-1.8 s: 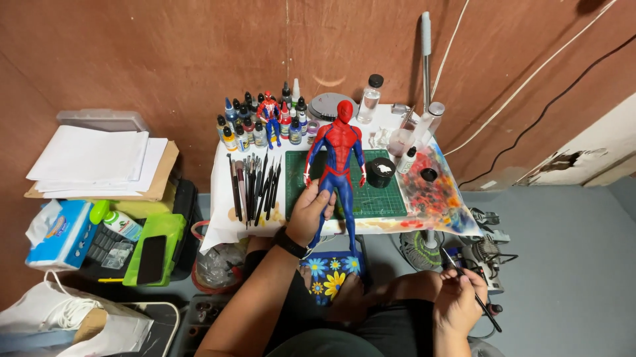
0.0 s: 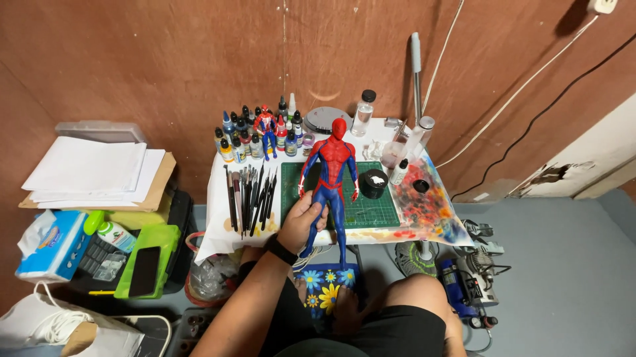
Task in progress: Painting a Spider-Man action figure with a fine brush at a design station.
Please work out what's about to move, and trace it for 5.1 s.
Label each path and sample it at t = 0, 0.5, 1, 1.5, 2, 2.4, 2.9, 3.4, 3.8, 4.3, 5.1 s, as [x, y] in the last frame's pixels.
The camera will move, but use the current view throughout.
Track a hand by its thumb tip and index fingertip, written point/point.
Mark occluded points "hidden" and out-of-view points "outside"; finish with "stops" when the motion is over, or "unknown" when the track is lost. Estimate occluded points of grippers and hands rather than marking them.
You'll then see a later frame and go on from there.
fine black paintbrush: hidden hidden hidden hidden hidden hidden [436, 294] [428, 290] [428, 292] [443, 256] [433, 224]

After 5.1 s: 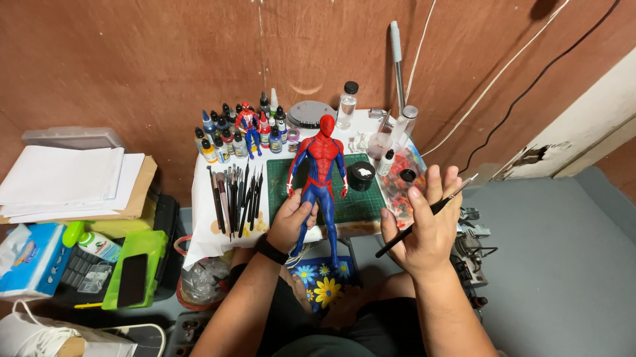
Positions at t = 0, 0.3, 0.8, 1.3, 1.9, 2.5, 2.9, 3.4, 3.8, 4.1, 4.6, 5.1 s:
large Spider-Man figure: [319, 181] [318, 181] [319, 182] [319, 182] [320, 182] [365, 184] [385, 200] [385, 201] [378, 197] [373, 192] stops
fine black paintbrush: [424, 217] [422, 216] [420, 214] [417, 215] [371, 253] [407, 276] [427, 305] [428, 304] [420, 295] [415, 279] [405, 275] [404, 275]
left hand: [309, 202]/[317, 194] [309, 202]/[317, 194] [309, 202]/[317, 194] [309, 202]/[317, 195] [311, 202]/[318, 194] [354, 210]/[360, 210] [375, 228]/[378, 223] [375, 228]/[377, 227] [367, 222]/[373, 213] [365, 220]/[363, 214] [368, 224]/[357, 219] [373, 225]/[360, 221]
right hand: [382, 209]/[409, 188] [380, 208]/[407, 186] [381, 208]/[405, 185] [380, 209]/[404, 187] [356, 236]/[371, 218] [386, 259]/[405, 237] [410, 281]/[424, 260] [410, 281]/[423, 260] [404, 272]/[416, 253] [397, 261]/[406, 243] [387, 256]/[399, 241] [386, 254]/[398, 240]

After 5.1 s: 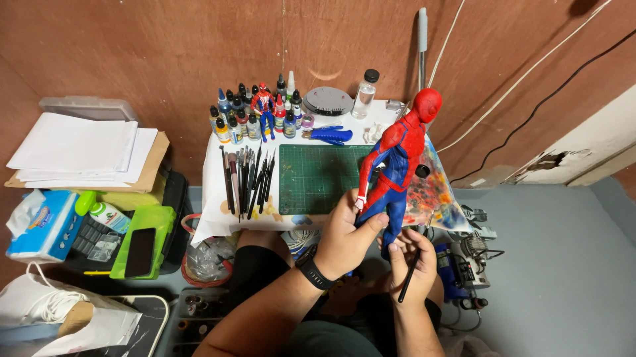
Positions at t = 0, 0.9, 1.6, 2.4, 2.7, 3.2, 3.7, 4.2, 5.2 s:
large Spider-Man figure: [392, 183] [382, 179] [355, 173] [352, 108] [356, 115] [353, 120] [353, 121] [355, 121] [328, 99]
fine black paintbrush: [410, 270] [410, 268] [395, 275] [428, 167] [426, 168] [420, 168] [419, 167] [424, 167] [425, 171]
left hand: [384, 217]/[371, 212] [365, 203]/[364, 184] [354, 197]/[360, 186] [341, 126]/[336, 109] [342, 128]/[339, 113] [337, 131]/[332, 117] [339, 130]/[335, 116] [341, 134]/[336, 119] [323, 114]/[321, 96]
right hand: [393, 247]/[407, 234] [389, 247]/[407, 234] [374, 262]/[388, 249] [416, 160]/[409, 162] [415, 160]/[406, 163] [409, 161]/[405, 162] [406, 161]/[403, 162] [410, 159]/[404, 161] [416, 163]/[412, 165]

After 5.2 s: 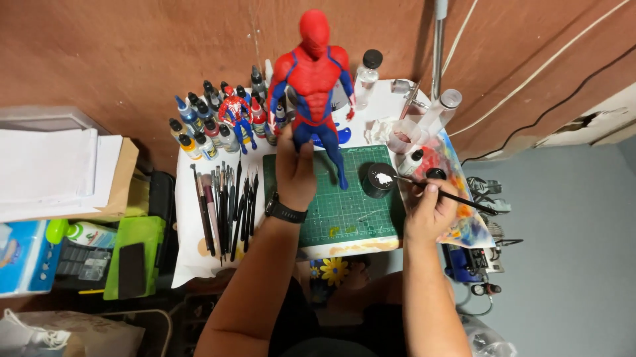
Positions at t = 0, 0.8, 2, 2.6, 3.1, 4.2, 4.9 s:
large Spider-Man figure: [314, 117] [239, 172] [166, 199] [185, 156] [290, 145] stops
fine black paintbrush: [443, 193] [371, 205] [309, 133] [306, 214] [369, 256] [374, 268] [370, 268]
round gray figure base: [315, 91] [315, 91] [297, 106] [300, 193] [302, 198] stops
left hand: [309, 140]/[305, 113] [246, 205]/[225, 184] [173, 234]/[154, 208] [202, 182]/[182, 168] [292, 171]/[279, 146] [295, 167]/[284, 144] [296, 170]/[286, 152]
right hand: [432, 183]/[426, 183] [379, 179]/[362, 160] [323, 143]/[300, 128] [304, 219]/[297, 216] [348, 245]/[355, 249] [351, 262]/[356, 264] [346, 262]/[351, 263]

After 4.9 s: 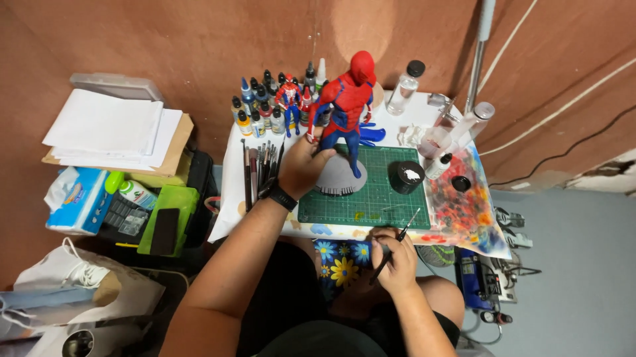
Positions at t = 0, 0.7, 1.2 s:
fine black paintbrush: [394, 247] [396, 245] [432, 241]
left hand: [341, 149]/[335, 132] [336, 154]/[341, 140] [336, 215]/[332, 208]
right hand: [372, 238]/[376, 240] [379, 238]/[382, 239] [406, 234]/[412, 233]

